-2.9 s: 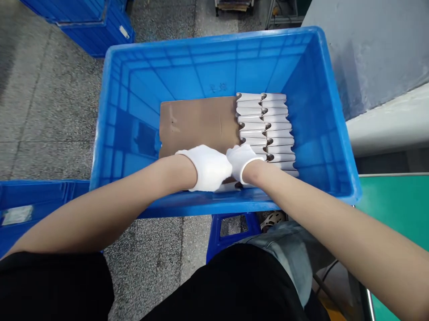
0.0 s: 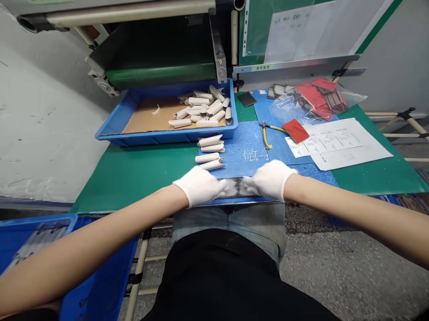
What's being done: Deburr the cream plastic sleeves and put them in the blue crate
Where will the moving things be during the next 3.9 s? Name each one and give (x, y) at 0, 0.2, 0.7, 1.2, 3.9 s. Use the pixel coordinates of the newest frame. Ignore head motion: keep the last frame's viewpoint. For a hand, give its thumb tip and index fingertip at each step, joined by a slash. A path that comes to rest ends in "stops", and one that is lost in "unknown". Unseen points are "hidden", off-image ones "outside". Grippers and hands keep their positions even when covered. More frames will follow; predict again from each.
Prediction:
cream plastic sleeve: (249, 183) (257, 186) (259, 178) (259, 184) (257, 185)
cream plastic sleeve: (220, 186) (219, 188) (210, 183) (218, 181) (217, 187)
left hand: (224, 194)/(219, 191) (226, 194)/(221, 191) (209, 192)/(205, 185) (220, 187)/(213, 184) (224, 195)/(221, 186)
right hand: (250, 190)/(252, 187) (250, 191)/(253, 187) (261, 184)/(269, 179) (256, 188)/(261, 185) (249, 193)/(248, 183)

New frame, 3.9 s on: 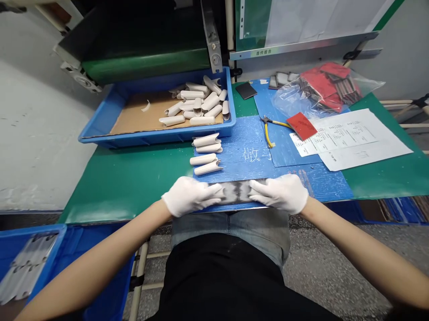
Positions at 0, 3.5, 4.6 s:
cream plastic sleeve: (259, 187) outside (50, 315)
cream plastic sleeve: (214, 191) (70, 306) (59, 315)
left hand: (222, 199)/(219, 188) (65, 315)/(73, 312) (52, 308)/(57, 319)
right hand: (249, 197)/(248, 184) outside (79, 274)/(64, 275)

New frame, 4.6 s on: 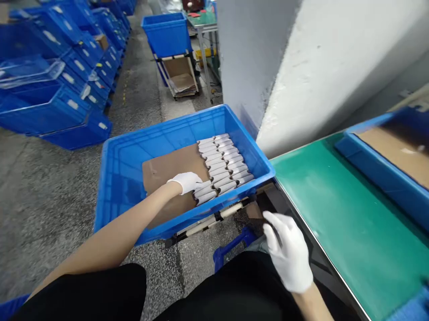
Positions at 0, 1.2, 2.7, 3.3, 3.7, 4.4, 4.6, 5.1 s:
left hand: (208, 185)/(200, 190) outside outside outside outside outside outside outside

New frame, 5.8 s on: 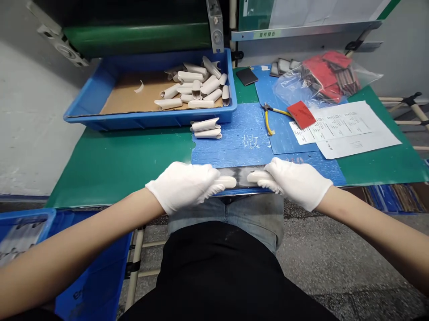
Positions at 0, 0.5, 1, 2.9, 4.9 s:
cream plastic sleeve: (259, 177) (263, 175) (265, 178) (252, 178) (5, 281)
cream plastic sleeve: (225, 182) (214, 176) (213, 178) (229, 176) (16, 300)
left hand: (223, 187)/(208, 181) (225, 182)/(218, 174) (224, 184)/(217, 175) (222, 186)/(227, 177) (31, 281)/(42, 277)
right hand: (263, 182)/(273, 175) (251, 185)/(251, 169) (253, 187)/(251, 173) (255, 189)/(250, 180) (9, 278)/(33, 255)

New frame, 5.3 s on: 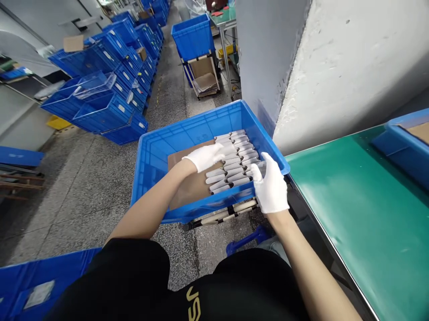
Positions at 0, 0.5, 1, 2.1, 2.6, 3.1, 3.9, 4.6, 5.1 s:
right hand: (254, 166)/(262, 154) (274, 209)/(266, 199) outside outside outside outside outside unknown

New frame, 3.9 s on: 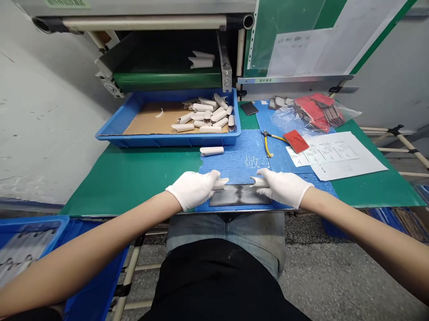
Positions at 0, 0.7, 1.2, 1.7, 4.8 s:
cream plastic sleeve: (261, 182) (247, 186) (248, 194) (264, 197) (252, 194)
cream plastic sleeve: (219, 183) (230, 185) (230, 194) (213, 195) (223, 195)
left hand: (215, 190)/(213, 179) (224, 191)/(218, 189) (225, 200)/(218, 196) (215, 205)/(212, 198) (222, 202)/(228, 191)
right hand: (260, 190)/(260, 179) (254, 190)/(252, 187) (254, 200)/(256, 195) (262, 208)/(262, 198) (255, 201)/(250, 192)

